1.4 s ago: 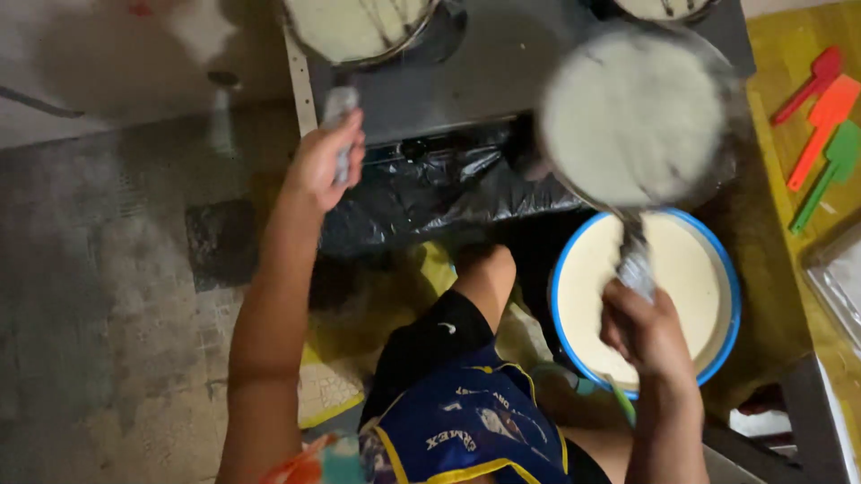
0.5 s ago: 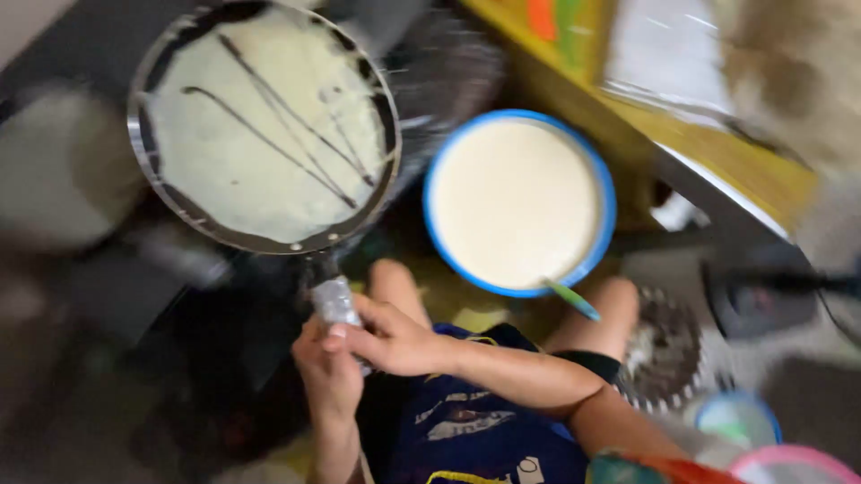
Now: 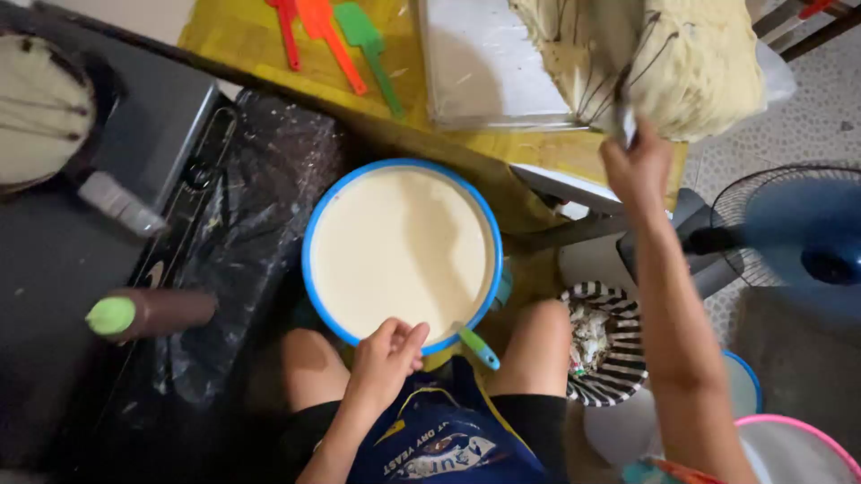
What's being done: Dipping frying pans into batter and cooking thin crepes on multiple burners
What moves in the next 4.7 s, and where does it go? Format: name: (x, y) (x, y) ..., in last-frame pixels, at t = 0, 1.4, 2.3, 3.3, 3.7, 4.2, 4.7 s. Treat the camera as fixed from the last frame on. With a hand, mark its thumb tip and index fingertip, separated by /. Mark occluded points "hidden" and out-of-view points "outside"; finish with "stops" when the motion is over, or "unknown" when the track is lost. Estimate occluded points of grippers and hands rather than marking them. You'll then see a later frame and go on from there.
small frying pan with wrapped handle: (616, 34) outside (386, 305) (22, 402) (323, 305) (352, 286) (343, 272)
chocolate sauce squeeze bottle with green cap: (155, 312) (155, 312) (457, 360) (180, 267) (171, 283) stops
ladle with green handle: (475, 346) (475, 346) (475, 346) (469, 334) (467, 330) (491, 281) (421, 306)
left hand: (425, 328)/(418, 342) outside (390, 400)/(385, 417) outside (331, 423)/(312, 439) (331, 384)/(310, 393) (328, 342)/(326, 371)
right hand: (611, 146)/(614, 135) (201, 342)/(195, 253) (439, 363)/(449, 318) (206, 293)/(205, 233) (498, 319)/(501, 321) (566, 281)/(567, 272) (526, 322)/(517, 286)

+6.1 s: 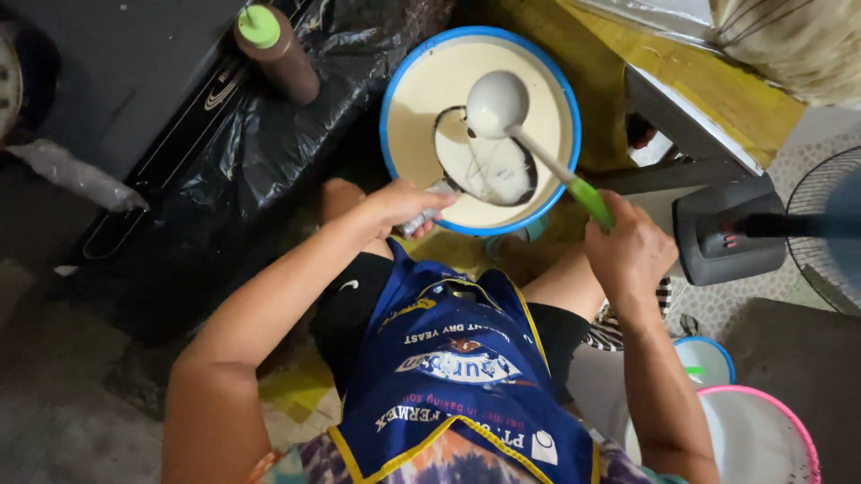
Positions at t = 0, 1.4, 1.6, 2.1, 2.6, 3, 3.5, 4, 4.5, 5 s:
small frying pan with wrapped handle: (484, 157) (521, 147) (509, 139) (486, 137) (501, 116) (474, 124) outside outside outside outside
ladle with green handle: (541, 155) (601, 131) (591, 144) (545, 204) (526, 221) (539, 230) stops
left hand: (454, 199)/(440, 220) (463, 241)/(455, 251) (454, 233)/(443, 240) (393, 205)/(386, 183) (407, 198)/(396, 185) (439, 206)/(432, 221) outside outside outside (503, 60)/(512, 44)
right hand: (594, 221)/(603, 195) (636, 215)/(656, 188) (627, 227)/(650, 202) (581, 240)/(577, 221) (537, 236)/(543, 239) (385, 12)/(399, 18) outside (640, 60)/(609, 54) (817, 27)/outside (734, 4)/outside

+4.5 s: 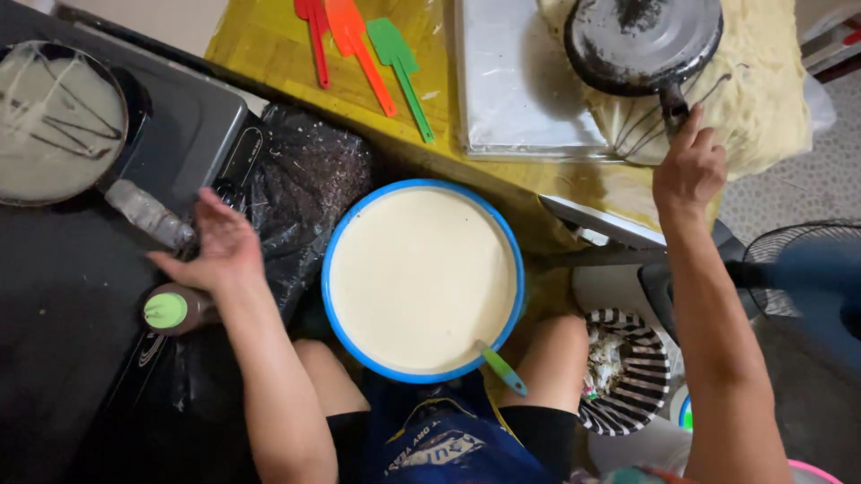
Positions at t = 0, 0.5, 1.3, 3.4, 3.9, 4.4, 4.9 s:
small frying pan with wrapped handle: (643, 34) (587, 51) outside hidden hidden (58, 404) (322, 336)
chocolate sauce squeeze bottle with green cap: (182, 309) (182, 309) (254, 264) (188, 298) stops
left hand: (147, 256)/(194, 211) (400, 261)/(409, 236) outside unknown
right hand: (691, 142)/(705, 103) (602, 155)/(622, 140) (242, 283)/(253, 256) (570, 53)/(580, 34) (507, 85)/(506, 80) (623, 360)/(619, 346) (629, 337)/(632, 337)

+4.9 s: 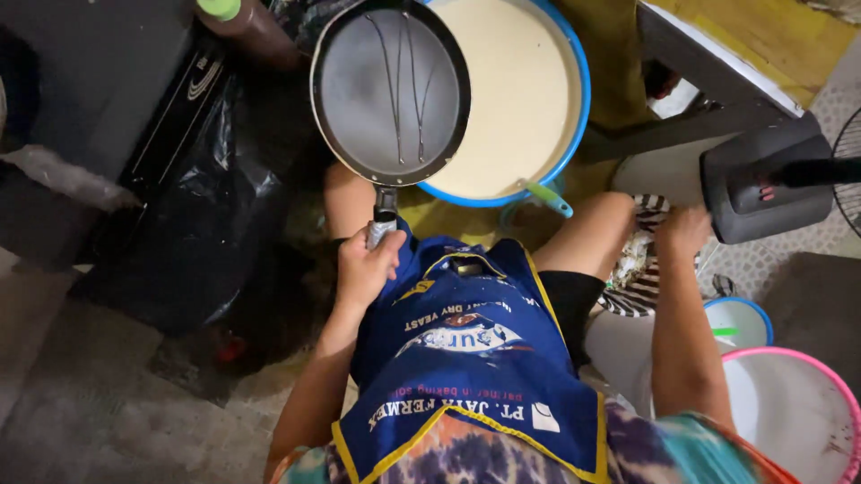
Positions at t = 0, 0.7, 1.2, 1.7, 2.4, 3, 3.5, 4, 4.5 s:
small frying pan with wrapped handle: (390, 91) (425, 102) (420, 95) (440, 74) (423, 60) (487, 92) (497, 85) (516, 91) (457, 76)
ladle with green handle: (545, 196) (536, 190) (598, 118) (545, 117) (507, 45) (526, 90) (577, 81) (565, 92) (596, 99)
left hand: (400, 235)/(395, 247) (416, 224)/(399, 239) (389, 204)/(364, 217) (401, 156)/(390, 184) (412, 173)/(423, 194) (449, 146)/(441, 178) (445, 192)/(432, 208) (452, 198)/(447, 217) (416, 191)/(390, 195)
right hand: (678, 216)/(680, 218) (545, 197)/(561, 186) (663, 140)/(664, 139) (617, 168)/(633, 136) (593, 127)/(595, 81) (591, 164)/(602, 133) (622, 178)/(641, 149) (621, 183)/(638, 155) (637, 179)/(653, 155)

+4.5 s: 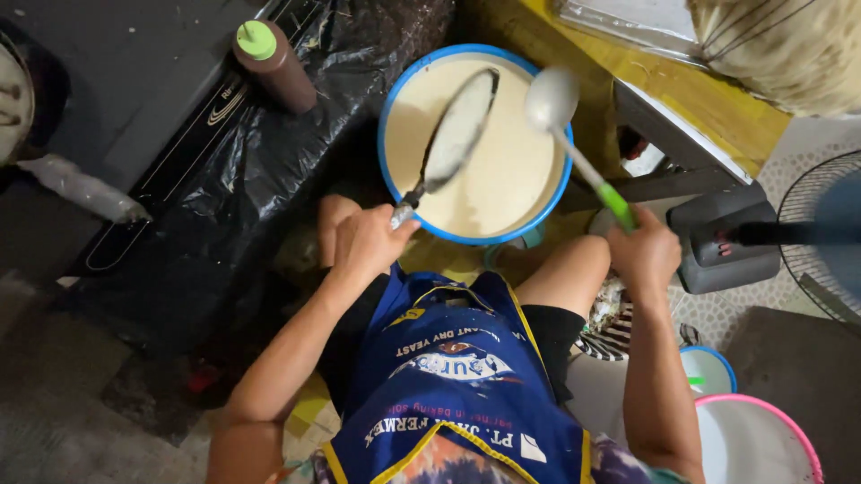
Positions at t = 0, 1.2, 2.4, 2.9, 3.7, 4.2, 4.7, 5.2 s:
small frying pan with wrapped handle: (9, 101) (9, 101) (594, 35) outside outside outside outside outside
small frying pan with wrapped handle: (460, 129) (434, 130) outside hidden hidden outside stops
ladle with green handle: (579, 157) hidden (533, 245) stops
left hand: (416, 227)/(391, 230) (421, 222)/(408, 238) (44, 210)/(51, 205) unknown
right hand: (614, 229)/(627, 209) (410, 246)/(420, 219) (616, 159)/(588, 149) (754, 93)/(790, 40) (765, 54)/outside (678, 34)/(653, 14) (631, 82)/(607, 67) outside

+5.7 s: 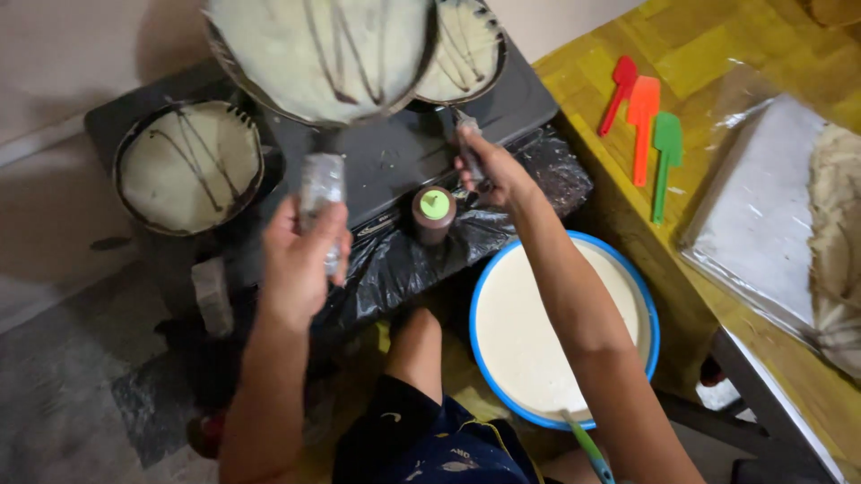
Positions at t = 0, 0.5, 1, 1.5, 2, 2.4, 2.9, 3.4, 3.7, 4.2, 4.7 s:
small frying pan with wrapped handle: (323, 40) (666, 193) outside outside outside (379, 195) (377, 278) (563, 378) (553, 367) (242, 238) (476, 310)
small frying pan with wrapped handle: (455, 48) (429, 56) (429, 56) (429, 56) (429, 56) hidden hidden hidden hidden hidden hidden
chocolate sauce squeeze bottle with green cap: (433, 215) (433, 215) (433, 215) (433, 215) (433, 215) (470, 235) (522, 264) (619, 482) outside (429, 243) (408, 233)
ladle with green handle: (587, 445) (587, 445) (587, 445) (587, 445) (587, 445) (587, 445) (587, 445) hidden hidden hidden (575, 430)
left hand: (344, 205)/(332, 207) (601, 314)/(577, 319) (627, 394)/(601, 396) (603, 379)/(583, 384) (625, 378)/(603, 348) (441, 387)/(423, 361) (371, 404)/(361, 408) (501, 450)/(486, 451) (489, 444)/(478, 445) (323, 412)/(321, 408) (423, 424)/(406, 432)
right hand: (462, 130)/(455, 145) (590, 309)/(569, 286) outside outside (815, 344)/(825, 349) (465, 303)/(465, 306) (507, 251)/(545, 225) (595, 453)/(611, 420) (603, 466)/(625, 432) (409, 260)/(446, 226) (592, 426)/(593, 434)

